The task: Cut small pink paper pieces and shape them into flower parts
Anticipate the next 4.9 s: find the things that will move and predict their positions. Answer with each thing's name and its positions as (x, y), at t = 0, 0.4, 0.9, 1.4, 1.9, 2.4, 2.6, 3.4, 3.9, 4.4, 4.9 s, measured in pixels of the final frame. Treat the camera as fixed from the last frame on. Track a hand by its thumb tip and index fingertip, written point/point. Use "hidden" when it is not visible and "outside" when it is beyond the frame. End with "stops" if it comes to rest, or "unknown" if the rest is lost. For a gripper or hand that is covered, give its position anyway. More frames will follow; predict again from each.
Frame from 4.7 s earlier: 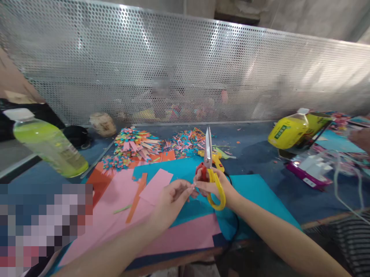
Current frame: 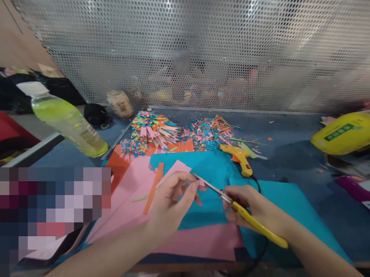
scissors with yellow and red handles: (234, 204) (229, 197) (232, 204) (230, 203) (238, 196) (239, 193) (237, 191) (227, 174) (225, 171) (211, 166) (181, 156)
small pink paper piece: (201, 184) (202, 181) (222, 207) (221, 204) (220, 199) (212, 189) (211, 189) (206, 179) (208, 180) (215, 197) (202, 175)
left hand: (197, 183)/(199, 185) (200, 183)/(200, 183) (217, 207)/(217, 213) (215, 205)/(216, 207) (217, 203)/(218, 197) (210, 192)/(205, 183) (208, 190)/(204, 180) (203, 181)/(205, 177) (206, 182)/(208, 179) (211, 199)/(212, 195) (201, 180)/(202, 168)
right hand: (224, 215)/(230, 211) (222, 211)/(231, 207) (224, 213)/(226, 200) (224, 212)/(230, 201) (222, 207)/(228, 193) (224, 202)/(223, 190) (222, 200)/(222, 190) (222, 179)/(231, 176) (225, 179)/(231, 170) (210, 176)/(217, 170) (193, 147)/(190, 143)

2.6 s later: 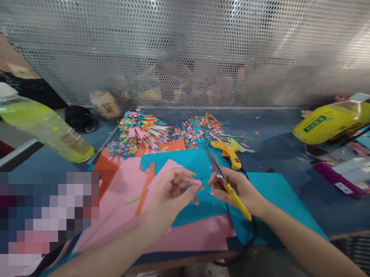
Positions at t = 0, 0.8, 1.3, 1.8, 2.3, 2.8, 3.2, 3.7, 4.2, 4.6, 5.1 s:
scissors with yellow and red handles: (227, 185) (218, 169) (216, 167) (202, 162) (172, 155) stops
small pink paper piece: (201, 185) (196, 176) (199, 176) (205, 192) (192, 172) (187, 170) (191, 173) (196, 177) (201, 181) stops
left hand: (198, 186)/(193, 177) (194, 177)/(196, 174) (196, 179)/(198, 175) (201, 194)/(202, 191) (191, 176)/(192, 165) (185, 174)/(189, 162) (186, 180)/(194, 166) (188, 184)/(194, 165) (193, 187)/(200, 166) (194, 183)/(195, 166) (197, 181)/(194, 166)
right hand: (212, 195)/(212, 185) (214, 175)/(222, 171) (217, 175)/(222, 166) (201, 172)/(208, 166) (182, 145)/(180, 142) (190, 172)/(193, 174) (192, 174)/(194, 175) (199, 179)/(198, 180) (204, 182)/(203, 183) (202, 182)/(202, 184) (203, 185)/(201, 185)

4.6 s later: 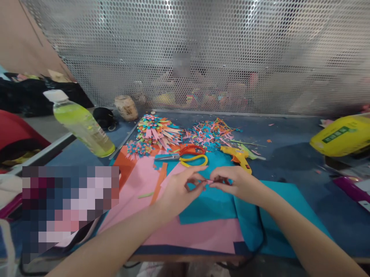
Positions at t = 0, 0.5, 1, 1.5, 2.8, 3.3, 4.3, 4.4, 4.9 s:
small pink paper piece: (209, 182) (209, 184) (212, 185) (210, 191) (209, 190) (210, 188) stops
yellow hot glue gun: (238, 156) (238, 156) (238, 156) (238, 154) (229, 162) (229, 162) (232, 164) (232, 165) (232, 168)
left hand: (204, 184)/(206, 169) (208, 183)/(204, 168) (209, 184)/(206, 173) (203, 192)/(211, 185) (202, 191)/(212, 189) (204, 199)/(213, 200) (209, 199)/(214, 200) stops
right hand: (212, 184)/(212, 186) (213, 187)/(211, 187) (220, 183)/(217, 182) (234, 162)/(251, 159) (244, 167)/(239, 164) (247, 167)/(237, 167) (245, 170)/(242, 172) (245, 172)/(240, 173) (245, 180)/(237, 178)

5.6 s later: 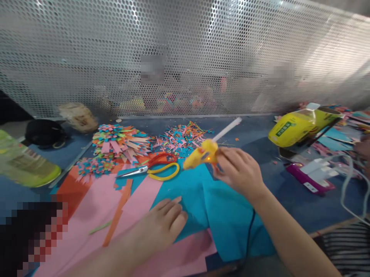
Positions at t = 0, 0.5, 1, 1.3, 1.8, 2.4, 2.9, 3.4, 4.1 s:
small pink paper piece: (181, 201) (178, 187) (182, 193) (184, 192) (185, 191) (183, 191) (182, 191) (183, 192) (182, 196)
yellow hot glue gun: (204, 154) (211, 153) (213, 154) stops
left hand: (178, 216)/(184, 218) (171, 194)/(172, 194) (173, 198)/(180, 196) (176, 198)/(182, 196) (175, 196)/(180, 188) (178, 198)/(179, 177) (177, 197)/(179, 178) (179, 197)/(180, 175) (176, 193)/(180, 185)
right hand: (217, 165)/(215, 159) (212, 161)/(218, 155) (215, 160)/(224, 149) (209, 165)/(212, 153) (199, 177)/(197, 170) (188, 191)/(179, 185) (186, 193)/(178, 187) (190, 190)/(182, 178) (188, 197)/(181, 183)

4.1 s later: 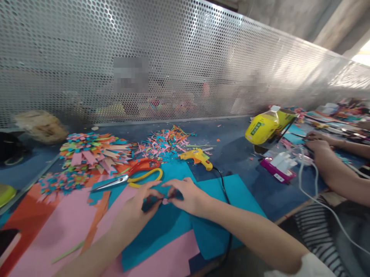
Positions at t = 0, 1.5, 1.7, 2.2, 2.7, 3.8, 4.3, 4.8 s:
left hand: (159, 199)/(162, 190) (159, 199)/(155, 184) (158, 199)/(157, 185) (159, 198)/(155, 187) (158, 196)/(152, 187) (159, 201)/(152, 194) (160, 201)/(150, 197) (159, 204)/(154, 194)
right hand: (170, 201)/(163, 188) (165, 197)/(164, 185) (165, 197)/(164, 185) (165, 198)/(166, 185) (168, 194)/(167, 183) (163, 199)/(170, 202) (163, 202)/(172, 204) (160, 205)/(170, 203)

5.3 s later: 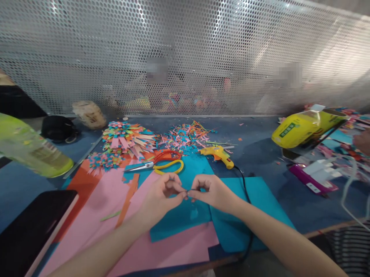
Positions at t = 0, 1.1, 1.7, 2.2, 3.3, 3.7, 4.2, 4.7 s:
small pink paper piece: (187, 193) (188, 191) (188, 189) (185, 184) (186, 192) (186, 197) (191, 184) hidden
left hand: (187, 194)/(179, 187) (185, 191)/(183, 176) (181, 183)/(182, 174) (181, 186)/(179, 175) (186, 193)/(183, 181) (186, 199)/(185, 184) (178, 191)/(179, 179) (134, 179)/(145, 169)
right hand: (188, 194)/(194, 196) (187, 194)/(191, 194) (188, 192)/(189, 192) (189, 188)/(188, 190) (186, 188)/(189, 196) (186, 196)/(191, 202) (190, 182)/(193, 190) (190, 191)/(184, 190)

